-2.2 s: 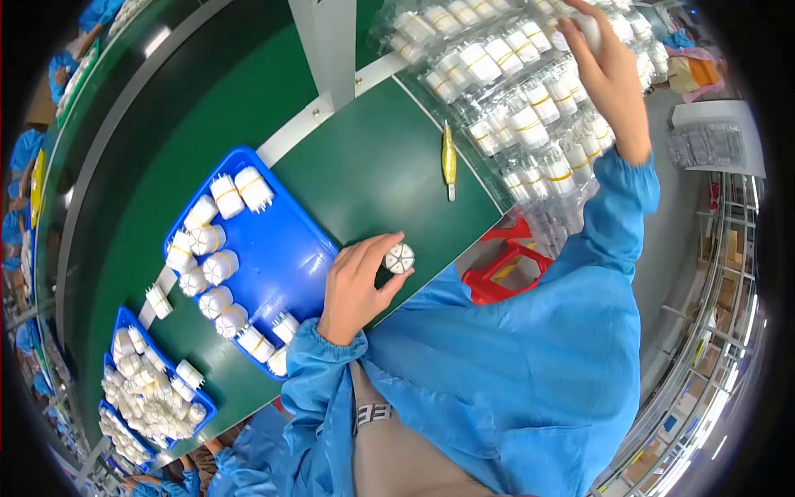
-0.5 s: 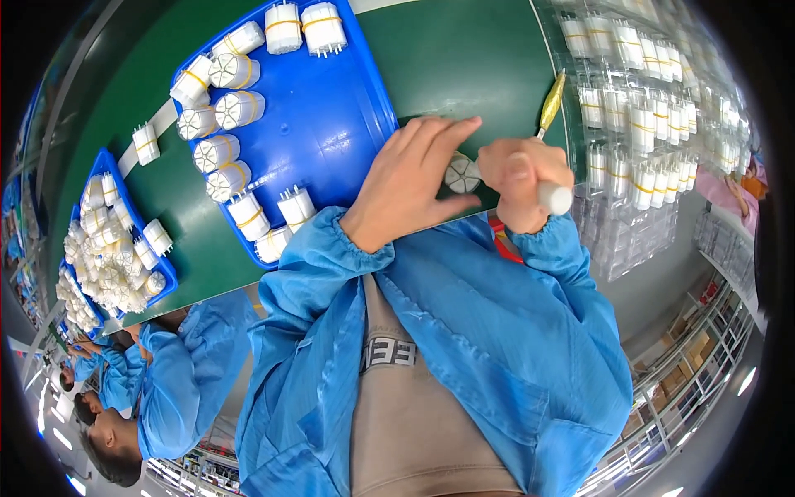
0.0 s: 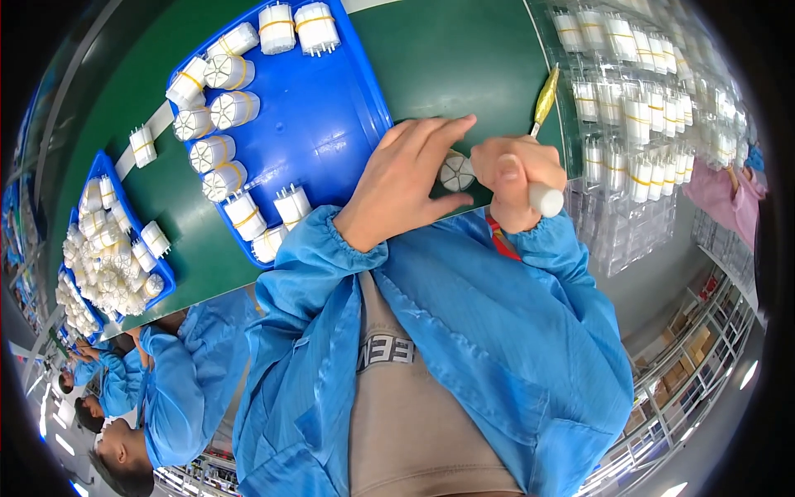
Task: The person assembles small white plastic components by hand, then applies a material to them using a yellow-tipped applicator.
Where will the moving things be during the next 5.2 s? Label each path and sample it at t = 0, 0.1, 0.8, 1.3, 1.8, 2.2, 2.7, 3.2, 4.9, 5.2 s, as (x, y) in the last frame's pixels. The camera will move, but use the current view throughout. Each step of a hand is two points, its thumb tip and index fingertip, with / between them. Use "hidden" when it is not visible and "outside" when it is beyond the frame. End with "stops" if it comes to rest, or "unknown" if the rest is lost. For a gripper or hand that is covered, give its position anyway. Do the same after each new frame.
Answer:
white glue applicator bottle: (524, 189) (535, 162) (524, 172) (526, 164) (507, 172) (474, 173) (665, 9) (614, 222) (523, 173) (512, 173)
banded bundle of white plastic parts: (456, 171) (452, 168) (447, 172) (439, 169) (437, 169) (441, 177) outside hidden hidden hidden
banded bundle of white plastic parts: (235, 109) (235, 109) (235, 109) (235, 109) (235, 109) (246, 101) (447, 164) (457, 159) (439, 170) (437, 172)
left hand: (450, 178)/(470, 112) (445, 185)/(466, 116) (441, 190)/(471, 116) (436, 190)/(452, 108) (439, 193)/(458, 110) (270, 114)/(226, 89) (446, 184)/(454, 149) (451, 175)/(461, 135) (444, 188)/(459, 113) (442, 190)/(459, 107)
right hand: (497, 158)/(482, 172) (538, 129)/(521, 170) (525, 136)/(510, 175) (529, 138)/(507, 171) (465, 149)/(459, 153) (452, 195)/(439, 153) outside/(656, 6) (585, 173)/(578, 188) (519, 152)/(498, 171) (507, 151)/(494, 174)

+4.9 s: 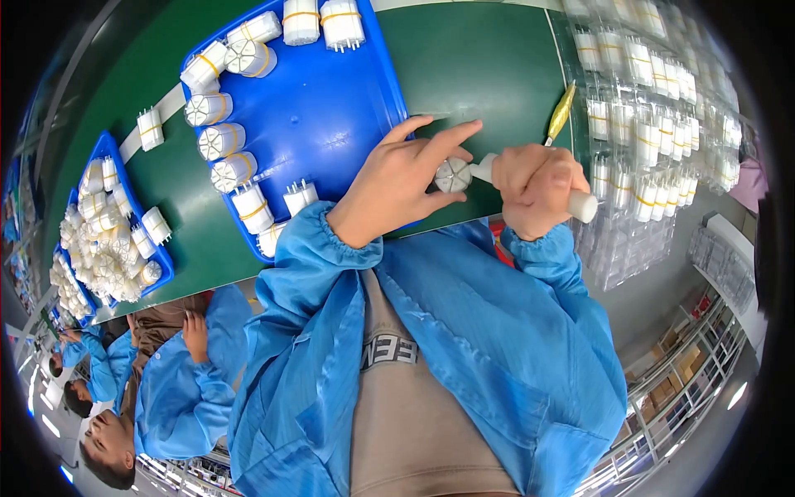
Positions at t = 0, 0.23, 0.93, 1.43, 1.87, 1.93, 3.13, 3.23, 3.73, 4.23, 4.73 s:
white glue applicator bottle: (539, 186) (529, 185) (536, 182) (519, 181) (521, 174) (520, 172) (669, 188) (711, 124) (659, 13) (534, 181) (517, 196)
banded bundle of white plastic parts: (453, 175) (451, 177) (446, 171) (446, 172) (448, 178) (448, 178) (640, 152) (690, 91) outside hidden hidden
banded bundle of white plastic parts: (251, 58) (251, 58) (251, 58) (251, 58) (251, 58) (251, 58) (317, 99) (393, 138) (451, 163) stops
left hand: (455, 194)/(478, 121) (453, 195)/(479, 116) (445, 186)/(458, 131) (443, 186)/(466, 129) (445, 199)/(458, 112) (444, 198)/(457, 112) (343, 120)/(315, 77) (404, 160)/(389, 112) (460, 180)/(464, 143) (447, 184)/(467, 147) (452, 178)/(464, 131)
right hand: (538, 166)/(514, 182) (527, 165)/(509, 184) (544, 161)/(518, 181) (517, 164)/(498, 180) (505, 157)/(496, 180) (498, 157)/(489, 175) (624, 177)/(649, 127) (676, 101)/(696, 74) (645, 12)/(655, 5) (556, 166)/(530, 185) (502, 160)/(498, 183)

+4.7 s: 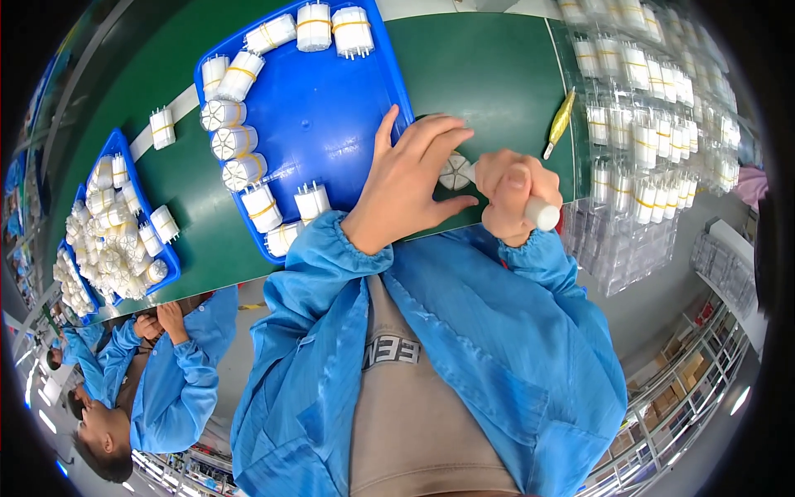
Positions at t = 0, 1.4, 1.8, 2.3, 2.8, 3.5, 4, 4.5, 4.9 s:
white glue applicator bottle: (519, 199) (521, 180) (530, 169) (520, 182) (493, 178) (635, 7) (577, 214) (539, 203) (536, 197)
banded bundle of white plastic parts: (455, 171) (451, 177) (454, 177) (453, 178) (458, 173) (607, 2) hidden hidden hidden
banded bundle of white plastic parts: (312, 203) (312, 203) (312, 203) (312, 203) (312, 203) (491, 195) (478, 180) (476, 181) (471, 181)
left hand: (457, 183)/(468, 137) (447, 199)/(466, 130) (450, 195)/(461, 133) (439, 195)/(467, 143) (332, 206)/(292, 189) (477, 209)/(495, 176) (470, 199)/(493, 153) (477, 200)/(496, 151) (463, 200)/(479, 164)
right hand: (504, 164)/(501, 187) (517, 156)/(501, 179) (537, 140)/(523, 171) (489, 159)/(484, 175) (464, 201)/(464, 153) (616, 3)/(639, 14) (575, 192)/(561, 212) (538, 165)/(521, 192) (515, 174)/(505, 185)

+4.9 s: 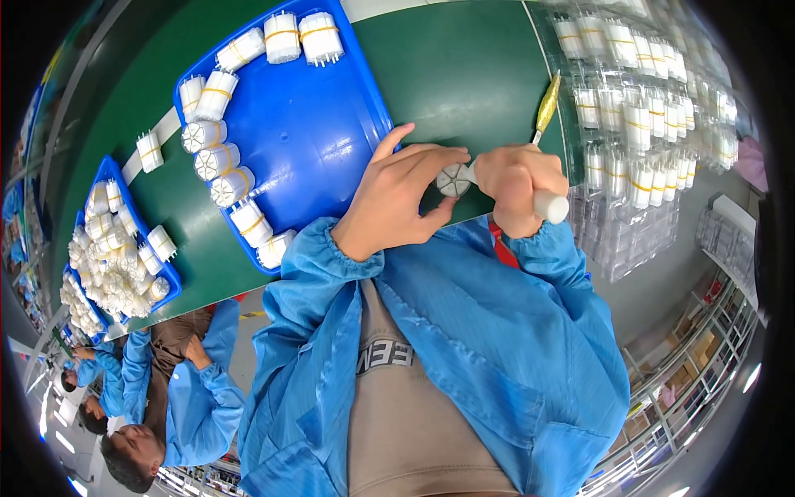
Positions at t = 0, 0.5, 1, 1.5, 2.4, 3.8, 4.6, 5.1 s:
white glue applicator bottle: (522, 191) (521, 191) (510, 198) (511, 189) (505, 187) hidden (583, 217) (547, 188)
banded bundle of white plastic parts: (453, 179) (449, 183) (448, 185) (440, 187) (439, 192) hidden hidden hidden
banded bundle of white plastic parts: (232, 186) (232, 186) (232, 186) (232, 186) (232, 186) (302, 220) (460, 177) (454, 175)
left hand: (450, 198)/(463, 160) (450, 203)/(467, 155) (454, 204)/(470, 150) (442, 206)/(466, 143) (443, 211)/(456, 145) (333, 227)/(297, 194) (453, 188)/(463, 155) (458, 190)/(466, 155)
right hand: (497, 169)/(489, 181) (513, 174)/(496, 191) (477, 182)/(477, 192) (494, 176)/(485, 188) (467, 174)/(461, 183) unknown

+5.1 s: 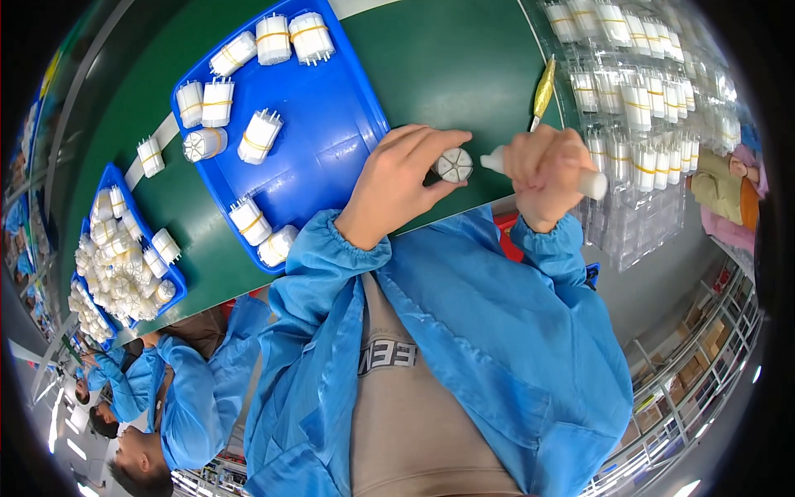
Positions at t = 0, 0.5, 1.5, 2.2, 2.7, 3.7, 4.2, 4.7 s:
white glue applicator bottle: (547, 173) (528, 173) (505, 174) (504, 168) (514, 170) (553, 169) (687, 94) hidden
banded bundle of white plastic parts: (453, 165) (450, 159) (437, 168) (430, 175) (440, 177) (433, 170) (668, 49) hidden
left hand: (458, 181)/(464, 144) (453, 181)/(460, 129) (448, 189)/(457, 131) (444, 192)/(446, 126) (440, 196)/(458, 132) (436, 194)/(450, 128) (490, 208)/(517, 146) (459, 178)/(473, 154)
right hand: (561, 142)/(540, 171) (530, 155)/(510, 177) (475, 145)/(471, 164) (471, 146)/(469, 169) (507, 149)/(503, 180) (537, 154)/(524, 159) (663, 82)/(682, 54) unknown

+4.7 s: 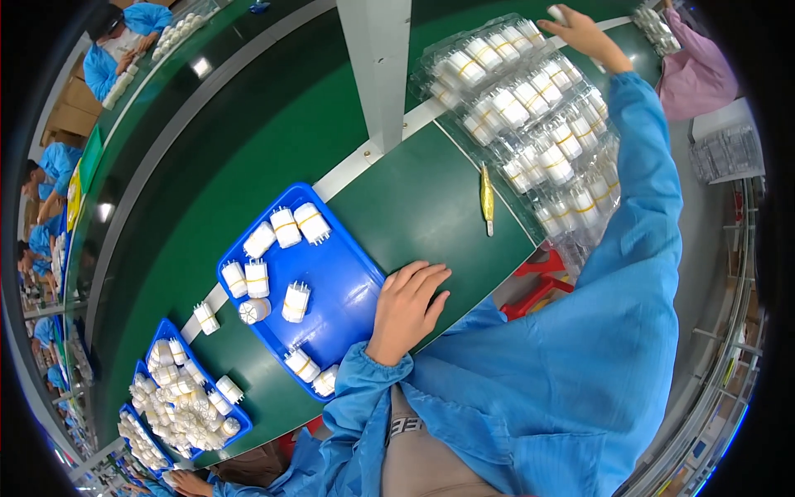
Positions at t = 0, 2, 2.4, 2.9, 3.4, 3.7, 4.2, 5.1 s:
white glue applicator bottle: (558, 15) (630, 206) hidden hidden hidden hidden hidden (610, 247)
clear plastic blister tray: (578, 248) (578, 248) (578, 248) hidden hidden hidden hidden (646, 229)
left hand: (445, 294)/(449, 272) (440, 296)/(444, 277) (450, 295)/(449, 278) (454, 289)/(452, 273) (487, 290)/(486, 276) (572, 310)/(575, 301) (584, 239)/(587, 239) (579, 232)/(580, 231)
right hand: (543, 22)/(553, 10) (619, 204)/(624, 216) (637, 201)/(635, 204) (627, 194)/(642, 189) (634, 200)/(631, 184) (601, 194)/(599, 178) (577, 232)/(579, 218) (598, 242)/(599, 242)

